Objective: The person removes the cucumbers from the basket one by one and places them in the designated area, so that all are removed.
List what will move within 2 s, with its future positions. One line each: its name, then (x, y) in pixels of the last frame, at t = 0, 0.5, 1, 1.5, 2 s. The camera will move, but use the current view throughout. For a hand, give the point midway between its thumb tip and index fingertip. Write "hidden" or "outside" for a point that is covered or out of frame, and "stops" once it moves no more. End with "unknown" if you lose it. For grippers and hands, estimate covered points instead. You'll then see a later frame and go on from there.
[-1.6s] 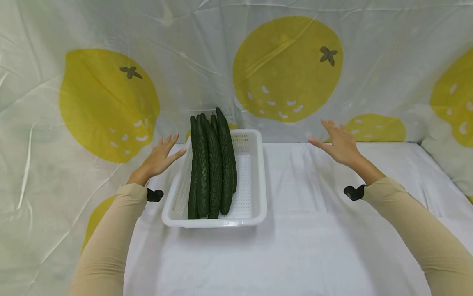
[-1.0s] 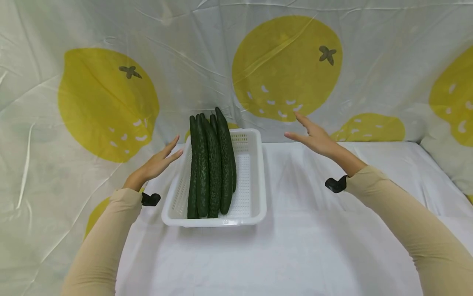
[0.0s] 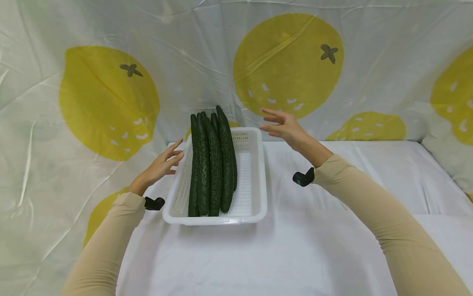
left hand: (176, 146) (179, 151) (180, 156) stops
right hand: (257, 118) (243, 125) (232, 131) (223, 137) (219, 141)

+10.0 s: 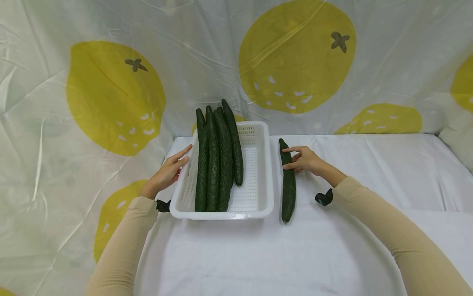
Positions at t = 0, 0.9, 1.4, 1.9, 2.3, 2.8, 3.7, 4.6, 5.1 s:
dark green cucumber: (289, 180) (285, 179) (282, 199) stops
right hand: (279, 159) (279, 160) (281, 150) (280, 134) (271, 125) (252, 123) (226, 133) (215, 143) (213, 144)

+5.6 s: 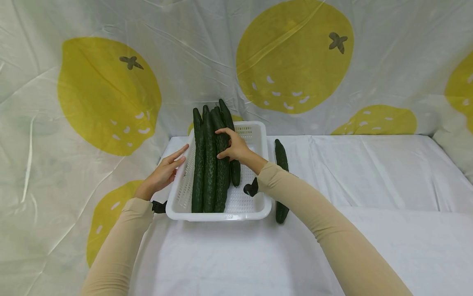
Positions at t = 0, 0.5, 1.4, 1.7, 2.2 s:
thick bumpy dark green cucumber: (223, 161) (223, 161) (227, 155) (227, 152) (234, 148)
right hand: (211, 144) (211, 144) (216, 133) (217, 130) (226, 124)

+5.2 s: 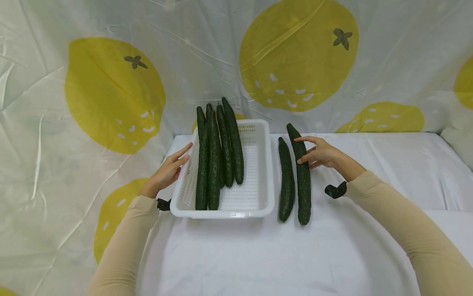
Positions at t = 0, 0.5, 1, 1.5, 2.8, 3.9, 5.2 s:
thick bumpy dark green cucumber: (303, 173) (303, 176) (301, 177) (301, 177) (296, 158) stops
right hand: (293, 150) (292, 155) (290, 156) (291, 156) (259, 116) (229, 122) (225, 131)

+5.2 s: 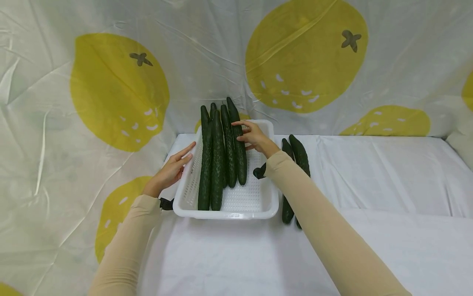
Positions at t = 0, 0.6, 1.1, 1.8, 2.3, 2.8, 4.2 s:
slender dark green cucumber: (239, 141) (240, 141) (240, 141) (248, 140) (262, 137) (280, 140) (317, 160)
right hand: (229, 131) (230, 130) (229, 128) (239, 125) (254, 122) (273, 123) (310, 144)

